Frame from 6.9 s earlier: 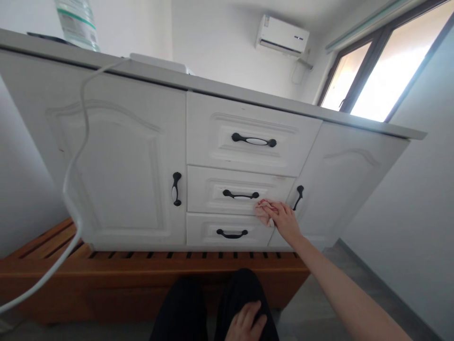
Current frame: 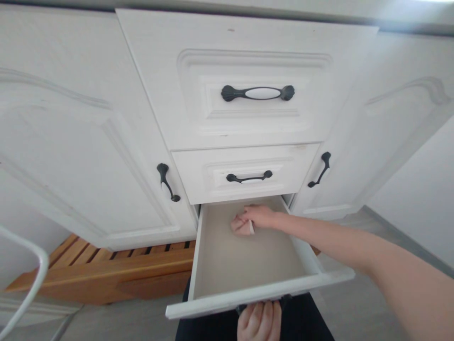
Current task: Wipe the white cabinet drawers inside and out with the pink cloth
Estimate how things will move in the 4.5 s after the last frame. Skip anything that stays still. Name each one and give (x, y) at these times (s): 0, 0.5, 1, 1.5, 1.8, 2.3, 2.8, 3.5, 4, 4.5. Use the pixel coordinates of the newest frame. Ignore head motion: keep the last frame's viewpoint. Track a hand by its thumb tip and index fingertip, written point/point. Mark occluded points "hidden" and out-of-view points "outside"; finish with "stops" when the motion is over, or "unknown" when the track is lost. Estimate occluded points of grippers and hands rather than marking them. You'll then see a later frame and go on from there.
pink cloth: (242, 225) (250, 246) (260, 208) (287, 271) (241, 269) (245, 275) (263, 274) (189, 333) (355, 286) (399, 324)
left hand: (273, 311)/(279, 305) (273, 313)/(278, 306) (273, 312)/(278, 305) (274, 314)/(279, 307) (273, 309)/(279, 305) (273, 318)/(279, 305) (276, 317)/(280, 306) (276, 314)/(279, 308) (275, 320)/(279, 306) (277, 319)/(282, 304)
right hand: (247, 227)/(243, 228) (254, 241)/(253, 237) (248, 210)/(249, 207) (278, 270)/(277, 263) (246, 271)/(246, 268) (251, 280)/(249, 273) (270, 294)/(264, 282) (209, 315)/(196, 340) (355, 284)/(368, 298) (403, 325)/(396, 296)

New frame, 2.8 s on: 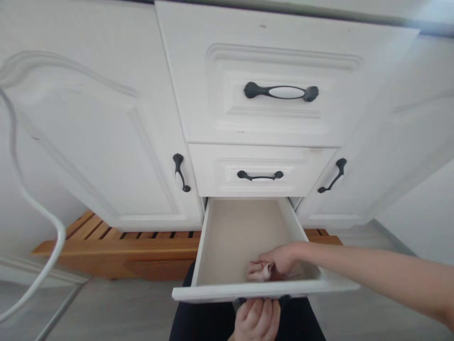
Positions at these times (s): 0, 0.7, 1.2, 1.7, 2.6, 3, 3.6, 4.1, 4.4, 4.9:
pink cloth: (262, 271) (193, 313) (357, 294) (399, 338) (255, 208) (188, 214) (293, 210) (276, 223) (237, 218) (202, 226)
white drawer with black handle: (262, 291) (259, 286) (252, 291) (252, 289) (250, 214) stops
left hand: (272, 313)/(277, 304) (272, 311)/(276, 305) (271, 316)/(276, 304) (273, 315)/(280, 302) (227, 324)/(239, 293) (235, 323)/(237, 307) (235, 326)/(239, 320) (235, 336)/(238, 328) (233, 331)/(235, 325) (234, 321)/(236, 324)
right hand: (268, 291)/(263, 279) (212, 300)/(199, 321) (358, 292)/(369, 307) (403, 340)/(399, 310) (266, 214)/(251, 203) (191, 218)/(183, 212) (304, 213)/(289, 205) (285, 225)/(274, 215) (246, 215)/(237, 208) (204, 226)/(199, 220)

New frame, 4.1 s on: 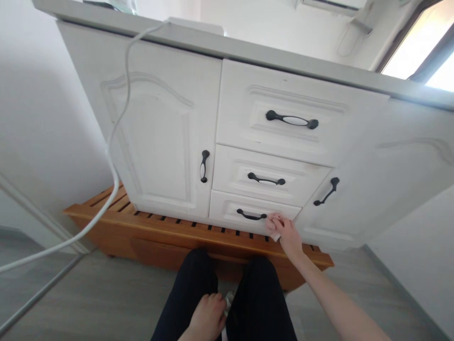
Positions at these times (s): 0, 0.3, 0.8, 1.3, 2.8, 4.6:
pink cloth: (274, 225) (240, 213) (210, 215) (237, 225) (247, 307) (252, 287)
left hand: (222, 316)/(225, 312) (221, 312)/(223, 309) (223, 303)/(223, 308) (219, 303)/(222, 305) (248, 301)/(246, 282) (245, 279)/(242, 285)
right hand: (281, 229)/(272, 218) (249, 212)/(242, 205) (212, 215)/(208, 210) (241, 228)/(233, 226) (254, 301)/(252, 281) (262, 273)/(262, 277)

